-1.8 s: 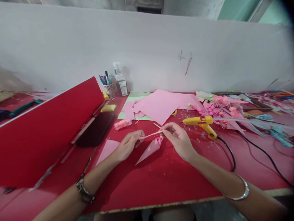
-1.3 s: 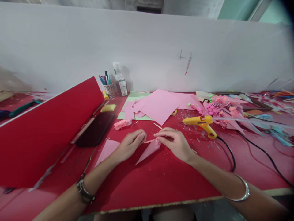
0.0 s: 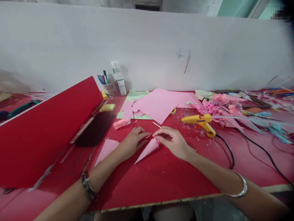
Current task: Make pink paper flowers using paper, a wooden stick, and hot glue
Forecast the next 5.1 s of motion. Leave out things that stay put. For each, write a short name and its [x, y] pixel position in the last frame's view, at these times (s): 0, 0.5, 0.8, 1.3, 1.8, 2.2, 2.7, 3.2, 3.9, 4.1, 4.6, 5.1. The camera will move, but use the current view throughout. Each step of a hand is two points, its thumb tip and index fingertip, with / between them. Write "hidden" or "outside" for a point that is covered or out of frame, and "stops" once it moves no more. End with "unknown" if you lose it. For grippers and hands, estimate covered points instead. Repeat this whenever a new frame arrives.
pink paper cone flower: [149, 148] [149, 148] [149, 148] [149, 148] [149, 148] [149, 148] [149, 148] [152, 145] [147, 135] [148, 135] [150, 135] [151, 137]
left hand: [147, 140]/[152, 137] [146, 138]/[151, 137] [147, 139]/[150, 132] [146, 137]/[145, 140] [142, 132]/[143, 137] [137, 131]/[142, 124] [142, 131]/[144, 129] [156, 156]/[154, 139] [151, 143]/[153, 131] [152, 144]/[153, 130] [152, 143]/[155, 141] [155, 146]/[154, 145]
right hand: [158, 137]/[153, 137] [158, 137]/[154, 137] [158, 137]/[153, 137] [159, 136]/[154, 135] [159, 135]/[156, 136] [160, 133]/[155, 130] [161, 132]/[157, 129] [163, 129]/[160, 130] [163, 130]/[162, 129] [164, 129]/[161, 126] [161, 134]/[159, 132] [160, 135]/[156, 133]

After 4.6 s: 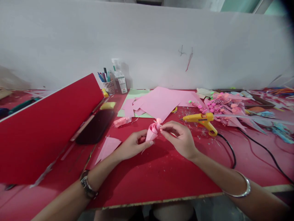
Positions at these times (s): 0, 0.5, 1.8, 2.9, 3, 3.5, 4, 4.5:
pink paper cone flower: [152, 133] [153, 135] [159, 150] [159, 148] [158, 146] [152, 133] [151, 133] [145, 126]
left hand: [154, 141]/[156, 140] [156, 144]/[155, 143] [158, 165]/[166, 154] [158, 165]/[162, 158] [157, 161]/[160, 157] [153, 144]/[153, 144] [153, 142]/[154, 143] [148, 133]/[148, 137]
right hand: [163, 132]/[161, 130] [162, 134]/[157, 132] [153, 148]/[152, 142] [164, 125]/[163, 130] [167, 123]/[166, 131] [163, 127]/[160, 128] [162, 128]/[159, 126] [160, 131]/[159, 131]

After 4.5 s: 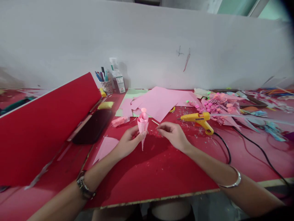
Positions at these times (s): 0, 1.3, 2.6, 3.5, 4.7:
pink paper cone flower: [143, 125] [140, 123] [146, 130] [145, 128] [148, 136]
left hand: [146, 132]/[146, 136] [142, 129]/[145, 133] [149, 136]/[154, 132] [147, 134]/[150, 131] [150, 145]/[154, 141]
right hand: [158, 131]/[157, 130] [152, 128]/[151, 129] [155, 124]/[150, 122] [157, 123]/[153, 119] [149, 131]/[148, 132]

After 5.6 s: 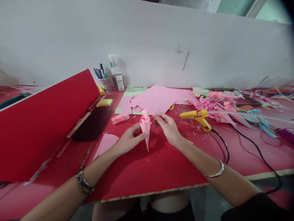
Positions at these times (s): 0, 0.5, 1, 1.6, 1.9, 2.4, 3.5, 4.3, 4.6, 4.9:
pink paper cone flower: [145, 127] [145, 127] [145, 126] [143, 126] [144, 126] [145, 126] [146, 127] [149, 133] [147, 135] [145, 133]
left hand: [148, 133]/[151, 128] [148, 132]/[149, 129] [148, 132]/[148, 127] [147, 132]/[147, 130] [148, 132]/[148, 131] [148, 133]/[149, 129] [149, 134]/[149, 132] [152, 142]/[150, 143] [150, 146]/[149, 144] [149, 144]/[142, 146]
right hand: [156, 118]/[154, 119] [154, 119]/[153, 118] [155, 119]/[156, 118] [157, 117]/[155, 117] [156, 118]/[153, 117] [155, 118]/[153, 116] [151, 126]/[148, 124] [149, 129]/[145, 126] [147, 134]/[143, 133] [148, 134]/[147, 135]

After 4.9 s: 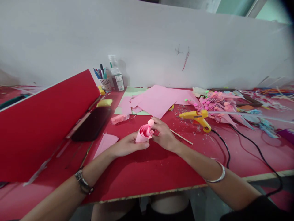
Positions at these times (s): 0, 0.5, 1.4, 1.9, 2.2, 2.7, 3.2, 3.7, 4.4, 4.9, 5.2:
pink paper cone flower: [145, 134] [144, 129] [141, 122] [147, 123] [139, 123] [145, 126] [145, 127] [146, 127] [144, 126] [138, 126] [136, 125]
left hand: [148, 144]/[142, 146] [149, 139]/[146, 140] [141, 123]/[141, 137] [147, 130]/[149, 132] [146, 130]/[143, 134] [150, 136]/[146, 139] [151, 137]/[150, 135] [150, 137]/[147, 139] [148, 136]/[148, 137] [144, 135]/[138, 142] [144, 134]/[138, 142]
right hand: [147, 135]/[146, 135] [155, 120]/[152, 120] [157, 116]/[154, 113] [159, 118]/[155, 116] [158, 118]/[153, 114] [154, 123]/[152, 123] [153, 126]/[150, 125] [153, 125]/[152, 124] [149, 133]/[144, 130] [146, 136]/[141, 132] [143, 138]/[141, 133]

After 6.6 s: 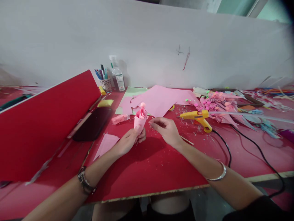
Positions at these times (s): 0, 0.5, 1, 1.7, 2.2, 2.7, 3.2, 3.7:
pink paper cone flower: [140, 122] [141, 121] [142, 121] [144, 117] [145, 118] [145, 119] [147, 121] [147, 122]
left hand: [140, 125]/[139, 138] [141, 124]/[139, 138] [137, 122]/[138, 138] [140, 124]/[140, 137] [143, 128]/[141, 137] [145, 128]/[142, 135] [146, 130]/[146, 134] [146, 131]/[146, 137]
right hand: [152, 124]/[150, 124] [151, 125]/[150, 122] [150, 126]/[150, 124] [150, 126]/[149, 125] [152, 123]/[151, 125] [163, 113]/[160, 112] [159, 122]/[154, 119] [157, 124]/[151, 120]

